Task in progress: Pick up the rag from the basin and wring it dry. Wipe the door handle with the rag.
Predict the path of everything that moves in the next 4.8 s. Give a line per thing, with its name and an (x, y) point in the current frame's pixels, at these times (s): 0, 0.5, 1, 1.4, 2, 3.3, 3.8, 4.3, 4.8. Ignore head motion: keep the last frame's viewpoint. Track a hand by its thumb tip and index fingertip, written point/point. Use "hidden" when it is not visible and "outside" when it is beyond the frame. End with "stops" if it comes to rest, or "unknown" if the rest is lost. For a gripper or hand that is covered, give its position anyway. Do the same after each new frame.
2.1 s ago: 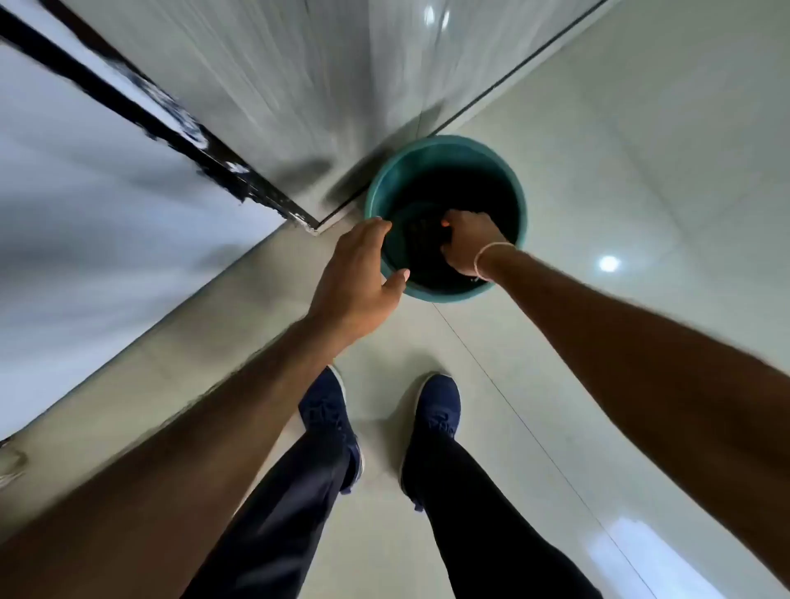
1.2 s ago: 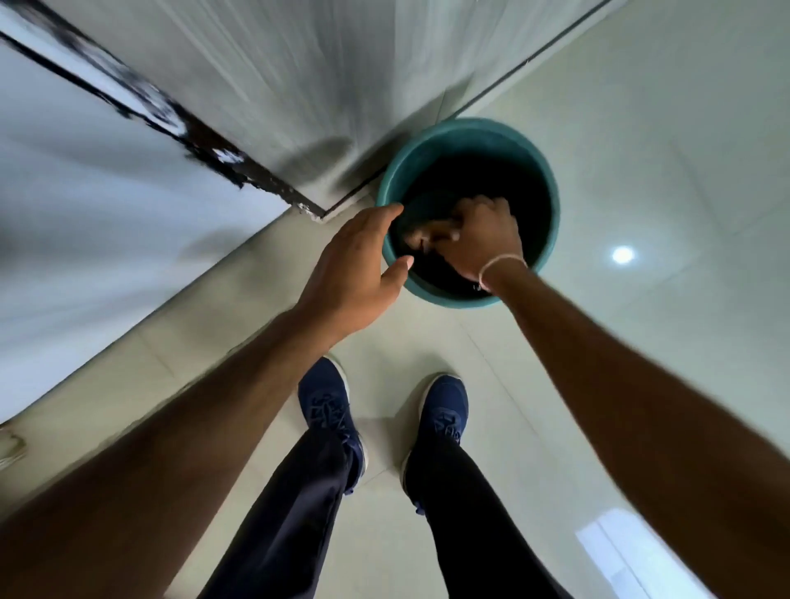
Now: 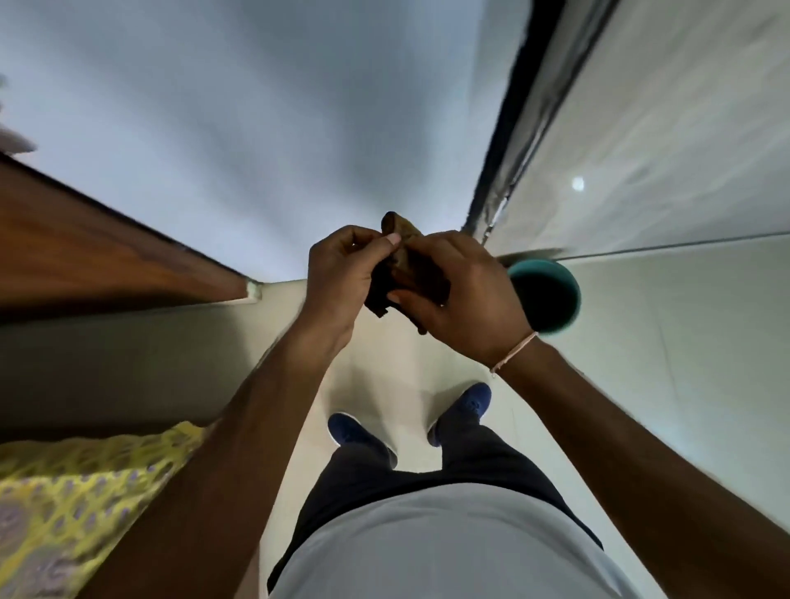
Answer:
brown rag: (405, 269) (136, 320) (35, 263) outside outside outside outside outside outside
left hand: (396, 238)/(388, 256) (94, 295)/(111, 302) outside outside outside outside outside outside outside
right hand: (398, 292)/(408, 245) (130, 343)/(127, 309) (60, 255)/(60, 238) outside outside outside outside outside outside

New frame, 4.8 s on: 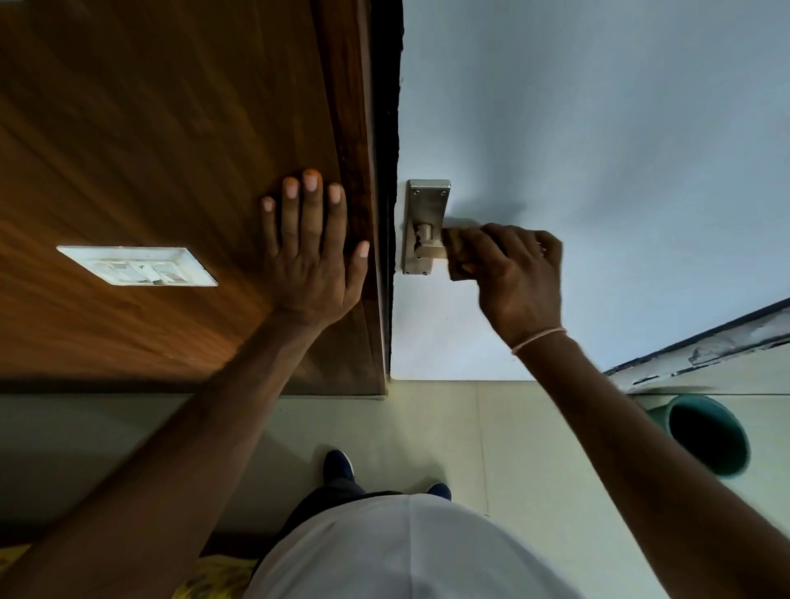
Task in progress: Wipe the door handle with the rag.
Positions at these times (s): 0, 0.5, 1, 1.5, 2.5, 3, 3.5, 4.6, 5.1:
brown rag: (464, 252) (450, 252) (447, 252) (484, 265) (434, 265) (494, 263) (459, 249) (444, 251) (460, 252)
right hand: (485, 255)/(473, 232) (470, 256)/(461, 231) (463, 256)/(455, 229) (487, 282)/(484, 260) (440, 276)/(440, 253) (497, 276)/(502, 247) (488, 272)/(468, 235) (454, 255)/(460, 238) (467, 255)/(475, 236)

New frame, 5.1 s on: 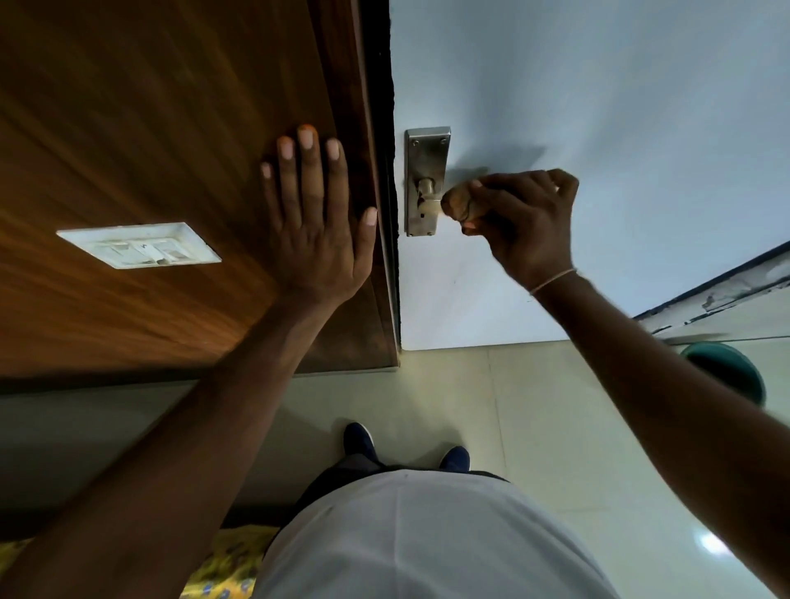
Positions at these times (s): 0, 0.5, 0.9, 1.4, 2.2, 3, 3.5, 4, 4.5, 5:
brown rag: (465, 205) (465, 204) (437, 203) (422, 200) (422, 203) (501, 208) (490, 224) (475, 225) (416, 226) (472, 233)
right hand: (473, 207)/(480, 186) (474, 207)/(483, 181) (450, 203)/(458, 186) (417, 205)/(445, 191) (428, 207)/(445, 182) (498, 220)/(508, 204) (509, 217)/(528, 208) (483, 223)/(486, 203) (429, 222)/(433, 198) (496, 233)/(493, 216)

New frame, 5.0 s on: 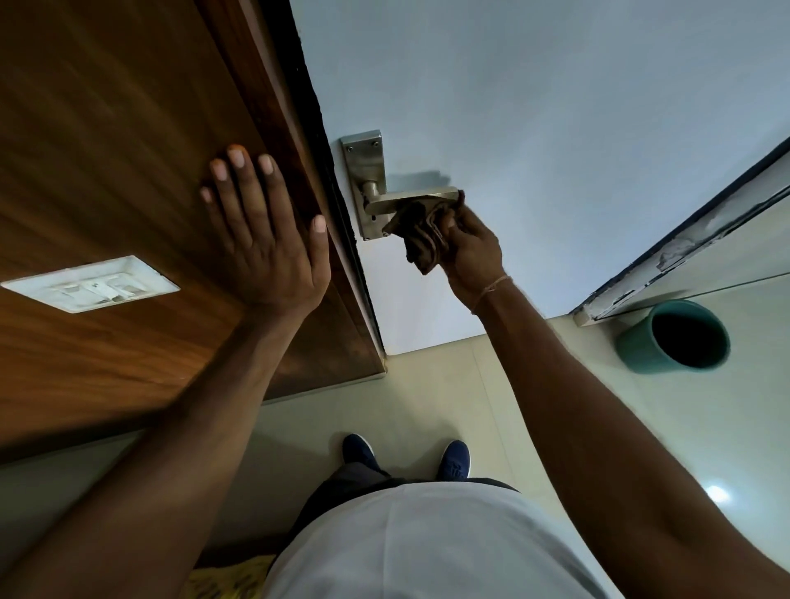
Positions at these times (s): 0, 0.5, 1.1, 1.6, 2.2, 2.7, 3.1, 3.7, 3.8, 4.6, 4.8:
brown rag: (422, 227) (434, 211) (436, 215) (363, 202) (362, 204) (373, 207) (440, 195) (356, 236) (364, 238) (424, 218) (460, 213)
right hand: (444, 224)/(439, 208) (455, 201)/(451, 173) (463, 204)/(460, 181) (359, 209)/(348, 201) (354, 201)/(343, 190) (385, 202)/(374, 177) (459, 193)/(446, 179) (361, 222)/(363, 205) (378, 221)/(375, 205) (445, 217)/(444, 197) (481, 204)/(485, 192)

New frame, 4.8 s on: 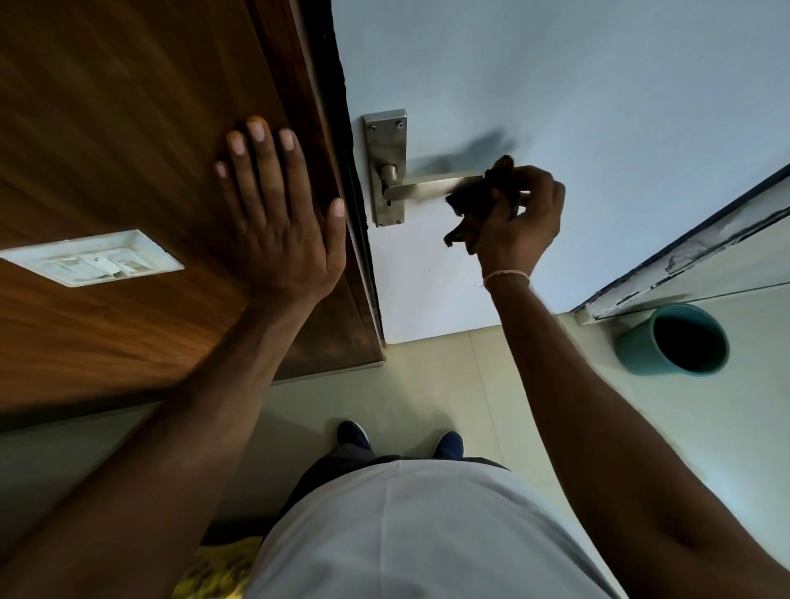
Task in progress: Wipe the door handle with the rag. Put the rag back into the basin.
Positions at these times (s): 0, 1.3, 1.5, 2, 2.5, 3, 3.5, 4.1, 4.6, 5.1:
brown rag: (481, 204) (484, 241) (473, 251) (549, 275) (758, 347) outside outside outside (695, 345) hidden
left hand: (321, 195)/(266, 139) (365, 232)/(308, 183) (420, 263)/(398, 216) (532, 239)/(509, 272) (747, 311)/(729, 312) outside outside outside (694, 334)/(685, 325) (673, 337)/(665, 329)
right hand: (505, 195)/(509, 182) (508, 225)/(523, 220) (507, 239)/(501, 239) (555, 287)/(552, 276) outside outside outside outside (697, 347)/(698, 343) (667, 347)/(661, 347)

